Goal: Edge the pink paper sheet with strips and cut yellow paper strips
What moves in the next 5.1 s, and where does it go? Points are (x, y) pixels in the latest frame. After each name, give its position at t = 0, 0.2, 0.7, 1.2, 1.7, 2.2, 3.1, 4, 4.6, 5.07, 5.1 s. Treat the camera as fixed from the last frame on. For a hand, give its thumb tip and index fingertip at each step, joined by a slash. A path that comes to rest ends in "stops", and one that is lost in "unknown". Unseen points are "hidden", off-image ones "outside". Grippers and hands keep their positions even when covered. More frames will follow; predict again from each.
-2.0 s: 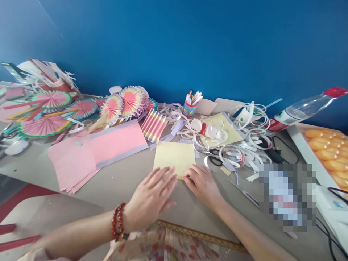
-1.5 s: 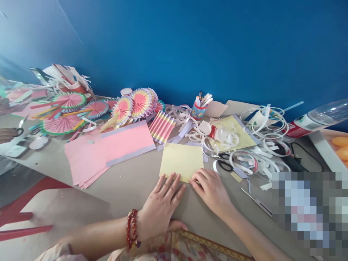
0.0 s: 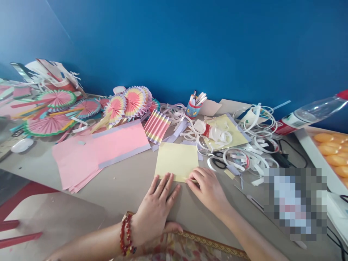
left hand: (182, 227)/(181, 186) (183, 227)/(181, 186) (184, 229)/(182, 186) (183, 224)/(180, 185) (183, 225)/(178, 183) (184, 226)/(178, 183) (184, 217)/(180, 180) (170, 214)/(173, 179) (169, 212)/(173, 179) (169, 185)/(174, 179) (172, 186)/(177, 175)
right hand: (189, 178)/(193, 183) (194, 177)/(197, 183) (196, 179)/(201, 183) (196, 178)/(201, 183) (198, 178)/(200, 181) (202, 181)/(197, 176) (193, 195)/(186, 178) (180, 205)/(177, 181) (199, 188)/(195, 174) (200, 185)/(191, 182) (199, 187)/(189, 184)

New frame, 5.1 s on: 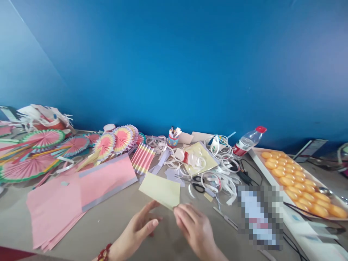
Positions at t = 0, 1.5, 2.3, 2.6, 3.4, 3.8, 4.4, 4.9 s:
pale yellow paper sheet: (161, 190) (168, 193) stops
left hand: (156, 217)/(161, 205) (154, 205)/(153, 210) (153, 205)/(151, 211) (153, 206)/(150, 211) (152, 207)/(154, 211) (151, 206)/(155, 211) stops
right hand: (179, 213)/(172, 212) (174, 208)/(174, 212) (172, 208)/(176, 210) (171, 207)/(175, 210) (184, 207)/(185, 210) (186, 207)/(188, 211) stops

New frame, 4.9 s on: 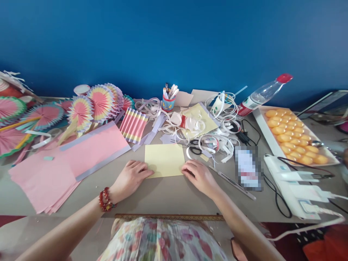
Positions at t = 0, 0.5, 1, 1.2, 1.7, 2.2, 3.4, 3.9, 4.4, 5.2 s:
pale yellow paper sheet: (165, 159) (165, 160) (165, 160) (164, 160) (164, 158) (165, 159) (154, 163) (162, 155) (159, 161) (163, 161)
left hand: (146, 172)/(152, 175) (148, 177)/(160, 177) (136, 186)/(149, 180) (133, 185)/(147, 181) (166, 210)/(172, 174) (165, 214)/(173, 175) (155, 191)/(155, 180) (153, 169)/(163, 161) (164, 175)/(166, 172) (148, 168)/(145, 173)
right hand: (185, 170)/(183, 174) (183, 173)/(173, 172) (184, 173)/(174, 173) (184, 174)/(174, 173) (183, 174)/(174, 171) (189, 184)/(182, 174) (163, 181)/(163, 183) (176, 188)/(173, 187) (174, 181)/(171, 179) (175, 170)/(176, 172)

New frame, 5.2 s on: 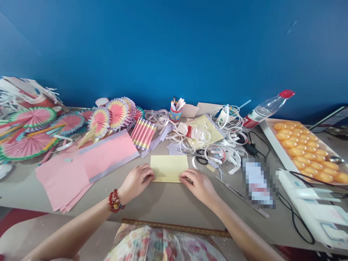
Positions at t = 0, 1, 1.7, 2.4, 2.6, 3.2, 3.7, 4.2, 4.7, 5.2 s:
left hand: (155, 175)/(152, 180) (153, 176)/(152, 181) (154, 176)/(152, 181) (154, 177)/(152, 181) (154, 176)/(152, 181) (154, 176)/(152, 181) (154, 176)/(152, 180) (154, 176)/(152, 180) (152, 183)/(168, 182) (144, 188)/(159, 184)
right hand: (181, 178)/(181, 181) (181, 177)/(182, 179) (184, 177)/(185, 180) (188, 179)/(187, 180) (189, 178)/(188, 181) (188, 179)/(188, 181) (189, 180)/(188, 181) (189, 179)/(186, 181) (187, 184)/(174, 183) (187, 185)/(175, 183)

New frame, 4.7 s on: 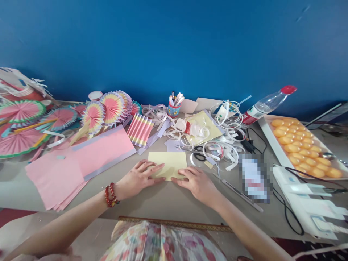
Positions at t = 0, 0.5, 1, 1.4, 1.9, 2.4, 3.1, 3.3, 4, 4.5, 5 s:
pale yellow paper sheet: (167, 165) (167, 166) (168, 165) (168, 165) (155, 164) (156, 165) (158, 165) (168, 165) stops
left hand: (149, 179)/(165, 179) (141, 185)/(157, 180) (162, 200)/(167, 179) (170, 219)/(176, 179) (157, 211)/(162, 178) (138, 202)/(142, 177) (150, 186)/(155, 173) (154, 176)/(160, 172) (159, 179)/(162, 179) (156, 172)/(153, 176) (154, 172)/(151, 174)
right hand: (185, 180)/(172, 179) (185, 181)/(173, 180) (184, 182)/(173, 180) (201, 188)/(186, 181) (191, 183)/(182, 176) (174, 179)/(168, 175) (174, 183)/(168, 182) (165, 195)/(157, 188) (181, 182)/(177, 184) (178, 176)/(177, 180) (178, 174)/(178, 177)

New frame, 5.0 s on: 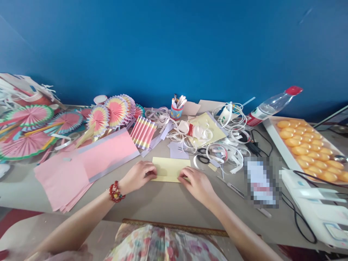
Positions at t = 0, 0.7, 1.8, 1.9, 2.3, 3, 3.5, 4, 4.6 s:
left hand: (158, 174)/(155, 177) (158, 174)/(154, 178) (157, 175)/(154, 178) (156, 175)/(154, 178) (156, 175)/(154, 178) (157, 175)/(154, 178) (152, 176)/(167, 177) (150, 185)/(164, 184) (163, 213)/(171, 181)
right hand: (181, 177)/(182, 180) (181, 177)/(182, 179) (187, 178)/(187, 180) (188, 178)/(187, 180) (190, 178)/(188, 181) (190, 179)/(188, 181) (190, 181)/(178, 179) (186, 185)/(175, 183) (185, 187)/(175, 183)

